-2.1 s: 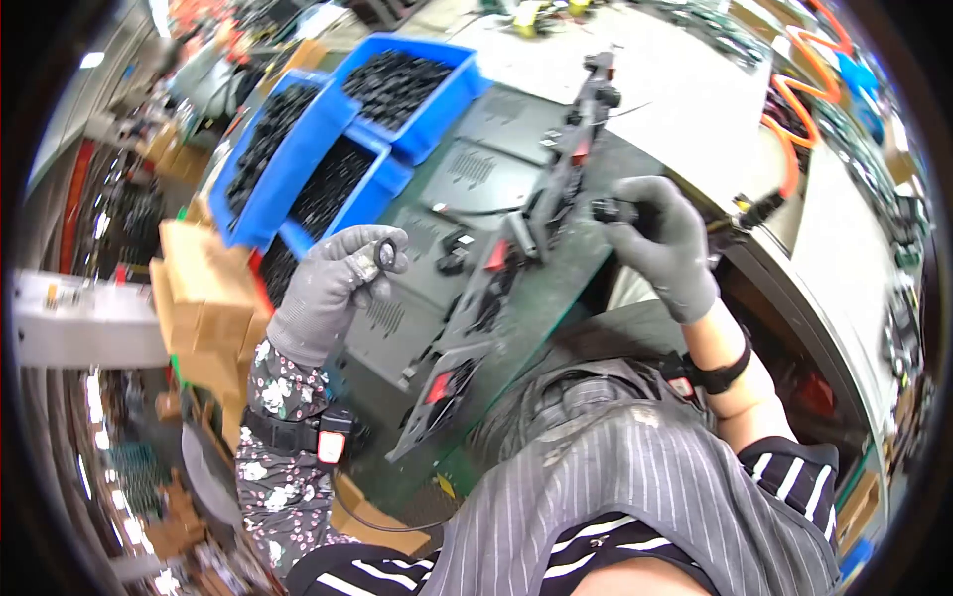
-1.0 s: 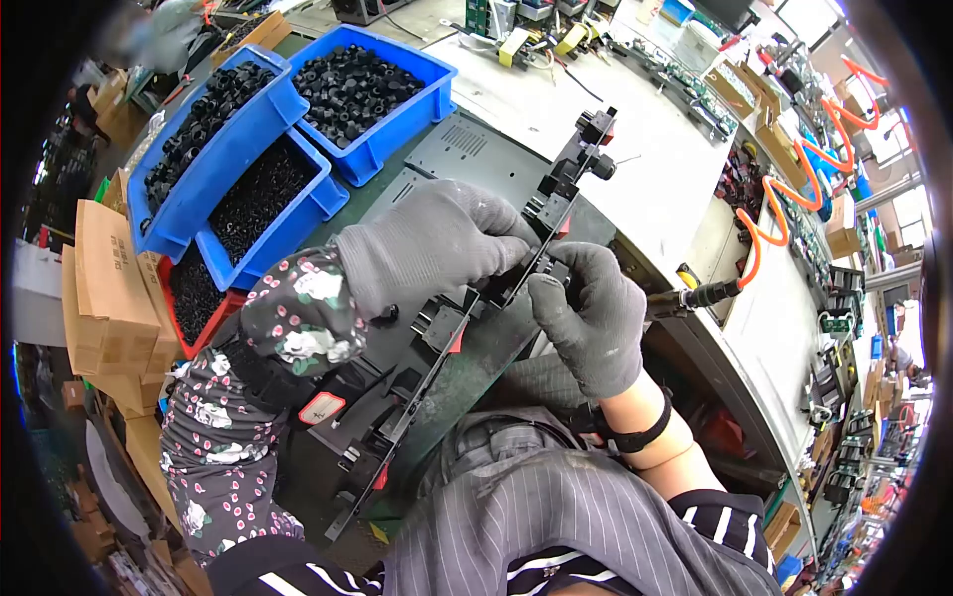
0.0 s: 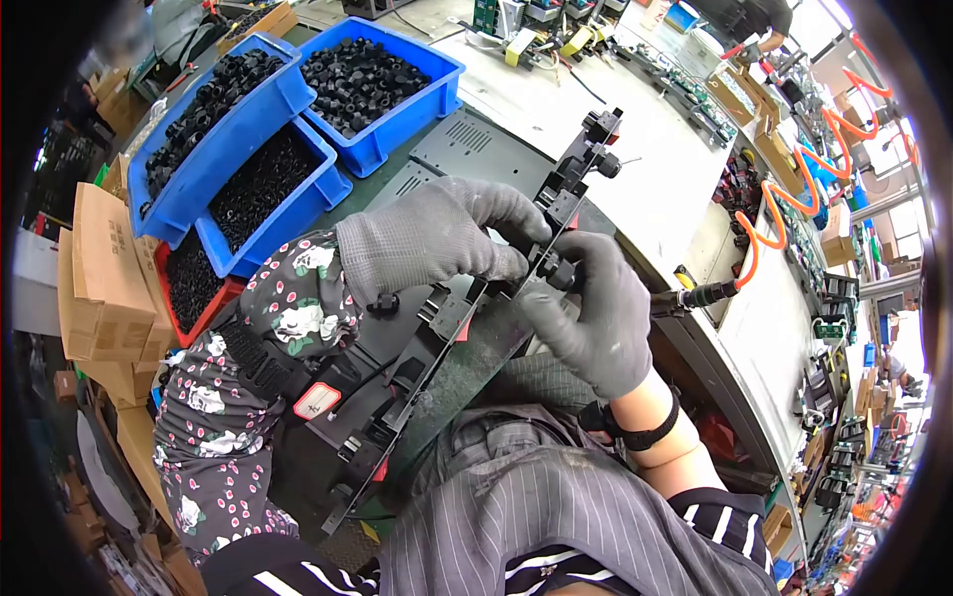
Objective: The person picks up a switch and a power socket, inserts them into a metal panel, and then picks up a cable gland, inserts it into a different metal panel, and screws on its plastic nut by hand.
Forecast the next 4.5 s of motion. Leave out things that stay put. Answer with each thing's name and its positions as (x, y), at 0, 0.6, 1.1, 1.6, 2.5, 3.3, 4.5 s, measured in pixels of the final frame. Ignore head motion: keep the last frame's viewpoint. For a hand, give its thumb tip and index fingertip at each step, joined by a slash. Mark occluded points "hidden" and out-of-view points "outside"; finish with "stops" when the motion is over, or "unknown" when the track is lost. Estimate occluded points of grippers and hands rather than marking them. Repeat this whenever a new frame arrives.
grey metal panel with red switch: (529, 250) (528, 247) (528, 245) (530, 249) (520, 268) (526, 260) (547, 229)
left hand: (523, 270)/(540, 240) (530, 254)/(545, 223) (532, 267)/(548, 225) (535, 260)/(550, 225) (516, 248)/(544, 222) (528, 188)/(545, 200) (520, 255)/(529, 230)
right hand: (540, 284)/(558, 266) (547, 272)/(556, 273) (537, 278)/(557, 263) (544, 285)/(565, 249) (542, 282)/(562, 245) (546, 272)/(559, 262) (566, 282)/(589, 259)

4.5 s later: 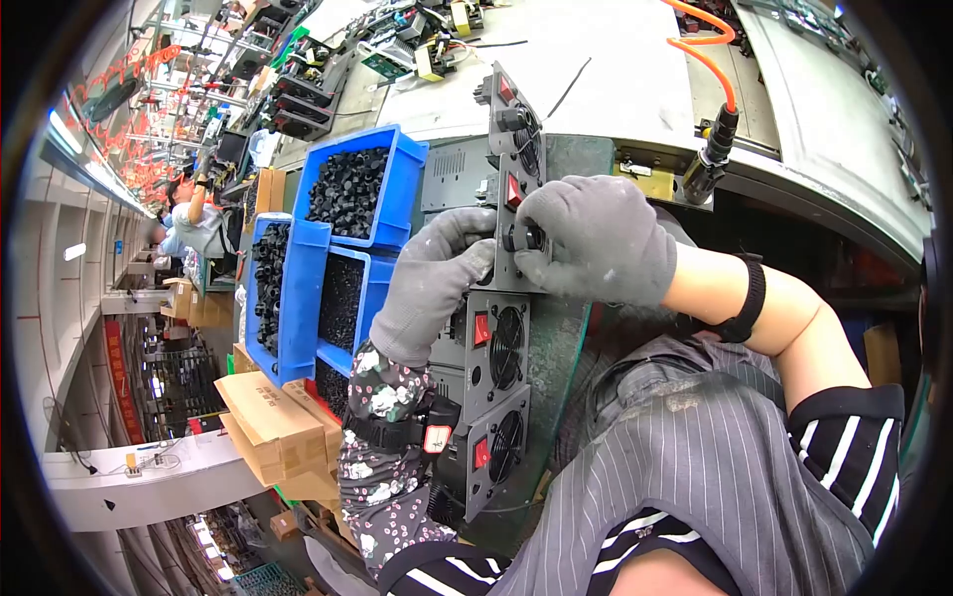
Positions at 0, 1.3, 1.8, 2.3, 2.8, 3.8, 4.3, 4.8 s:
black cable gland: hidden hidden hidden hidden hidden (460, 333) (389, 390) (537, 386)
grey metal panel with red switch: (499, 216) (499, 216) (495, 217) (494, 231) (488, 239) stops
left hand: (492, 251)/(491, 225) (493, 242)/(497, 220) (496, 238)/(502, 219) (427, 277)/(425, 248) (399, 346)/(402, 322) (455, 313)/(446, 296) (377, 395)/(387, 347) (470, 380)/(465, 372)
right hand: (521, 252)/(542, 214) (516, 247)/(527, 226) (498, 245)/(518, 241) (531, 255)/(532, 216) (525, 252)/(524, 214) (547, 280)/(532, 255) (416, 400)/(393, 374) (558, 376)/(549, 350)

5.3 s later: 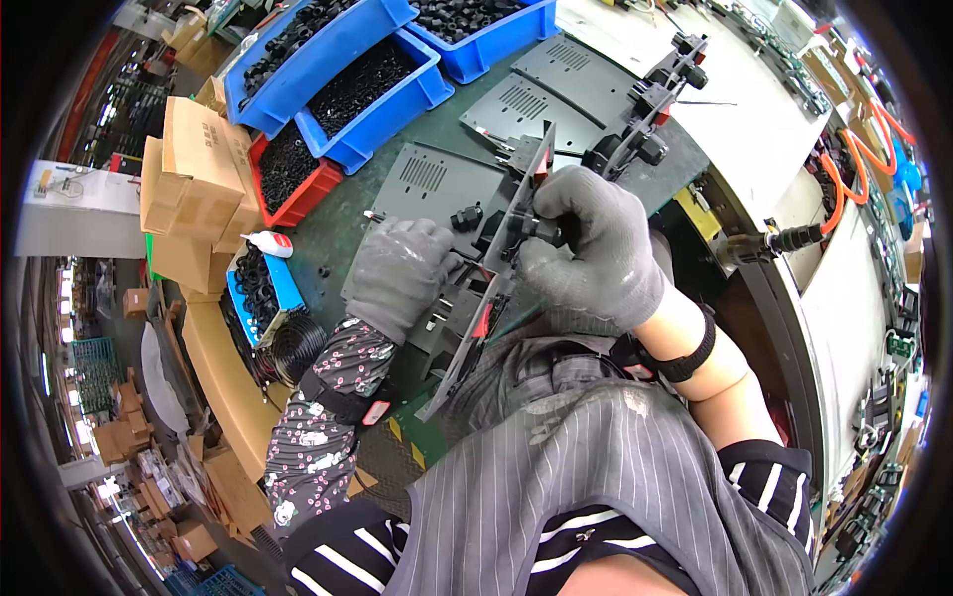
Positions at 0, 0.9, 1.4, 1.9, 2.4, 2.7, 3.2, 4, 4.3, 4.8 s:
black cable gland: (541, 229) (525, 223) (524, 230) (515, 230) (504, 213) (518, 220) (528, 222) (527, 221) (524, 214) (507, 216)
black plastic nut: hidden hidden (238, 285) (502, 213) (512, 206) (518, 220) (515, 218) (511, 216) (503, 221) (500, 200)
left hand: (454, 256)/(439, 247) (266, 283)/(266, 282) (239, 292)/(239, 279) (483, 226)/(484, 196) (494, 233)/(507, 214) (503, 225)/(509, 220) (498, 227)/(516, 215) (504, 227)/(518, 191) (459, 240)/(478, 215) (472, 199)/(494, 180)
right hand: (542, 243)/(553, 215) (549, 231)/(553, 203) (543, 233)/(553, 209) (537, 244)/(550, 205) (520, 228)/(548, 211) (521, 245)/(546, 201) (519, 246)/(548, 202) (524, 252)/(550, 225) (529, 232)/(555, 238) (522, 228)/(554, 230)

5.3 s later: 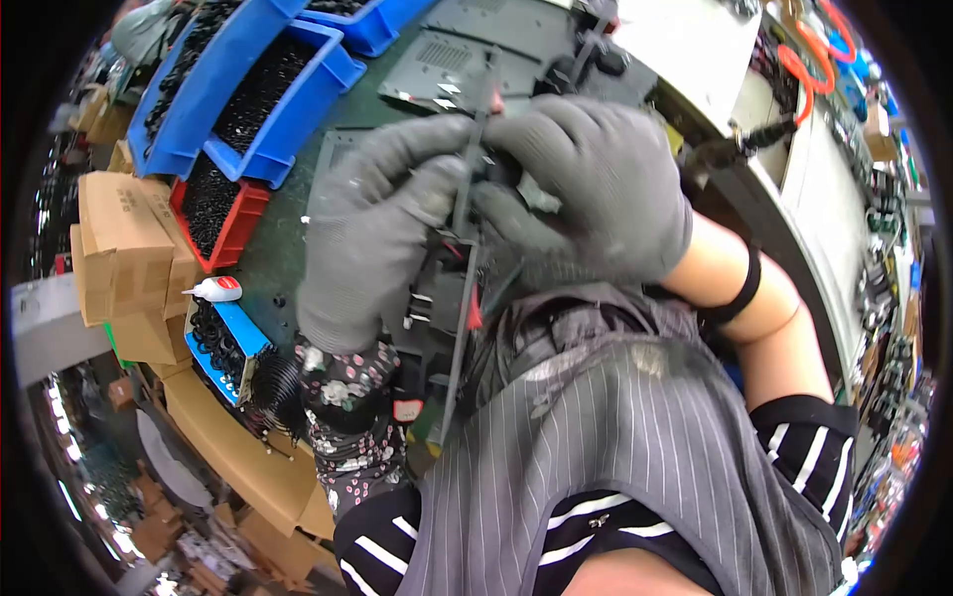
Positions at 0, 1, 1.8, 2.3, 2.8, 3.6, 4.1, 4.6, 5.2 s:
black cable gland: (499, 168) (484, 163) (501, 170) (451, 118) stops
black cable gland: (403, 191) (403, 191) (403, 191) (403, 191) (381, 169) (549, 334) (501, 333) (436, 329) (494, 291)
grey metal panel with red switch: (454, 164) (454, 155) (454, 170) (401, 157) stops
grey metal panel with red switch: (432, 313) (432, 313) (432, 313) (449, 289) (469, 289) (432, 289) (436, 297) (387, 291) (420, 286)
left hand: (459, 160)/(464, 132) (445, 161)/(440, 128) (307, 278)/(294, 233) (460, 353)/(448, 330) (384, 179)/(358, 166) (412, 367)/(414, 329) (476, 355)/(451, 314) (460, 337)/(410, 313) (472, 337)/(431, 308)
right hand: (494, 191)/(516, 153) (468, 192)/(490, 168) (513, 216)/(539, 208) (469, 169)/(460, 167) (494, 192)/(481, 186) (536, 353)/(530, 314) (493, 354)/(489, 307) (443, 341)/(427, 299) (469, 337)/(464, 280)

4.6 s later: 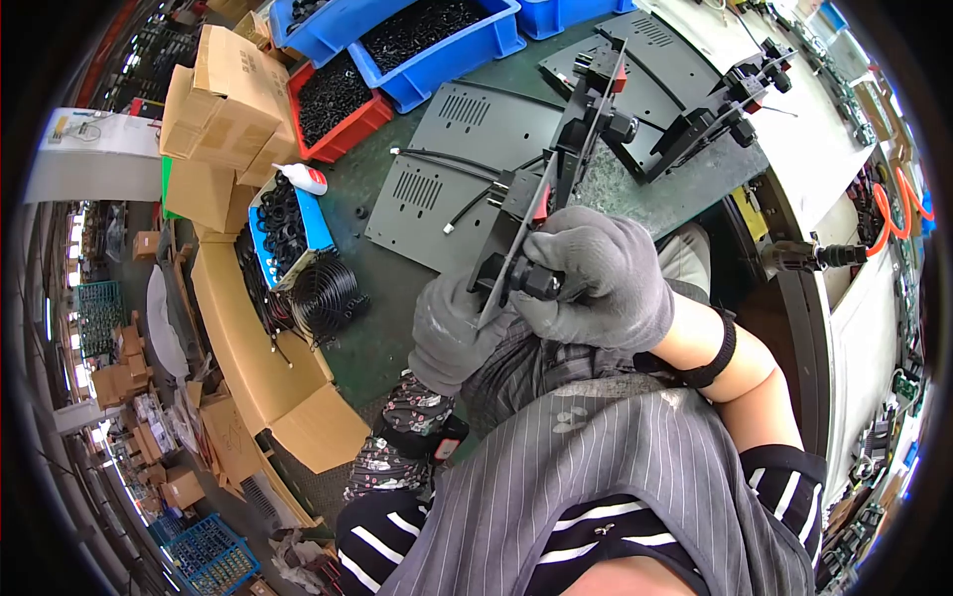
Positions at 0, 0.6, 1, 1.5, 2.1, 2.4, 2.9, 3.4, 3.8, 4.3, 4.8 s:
black cable gland: (536, 282) (598, 275) (592, 282) (593, 277) (594, 270) (595, 266) (583, 273) (586, 266) (581, 278) (582, 283) (575, 278)
black plastic nut: hidden hidden hidden hidden hidden (277, 232) (501, 251) (530, 260) (531, 264) (536, 266) (528, 268)
grey metal panel with red switch: (491, 238) (521, 247) (517, 242) (511, 245) (488, 252) (493, 252) (509, 243) (513, 232) stops
left hand: (525, 309)/(489, 270) (535, 314)/(512, 273) (533, 311)/(512, 273) (513, 322)/(496, 277) (282, 233)/(277, 228) (266, 225)/(261, 230) (488, 262)/(481, 242) (515, 284)/(525, 259) (525, 291)/(526, 275) (528, 289)/(520, 270) (517, 301)/(528, 243)
right hand: (532, 296)/(547, 252) (556, 302)/(574, 253) (533, 299)/(573, 261) (534, 289)/(564, 250) (544, 290)/(561, 244) (554, 291)/(562, 244) (561, 295)/(556, 239) (529, 300)/(566, 256) (532, 294)/(571, 249) (528, 302)/(566, 253) (537, 302)/(564, 255)

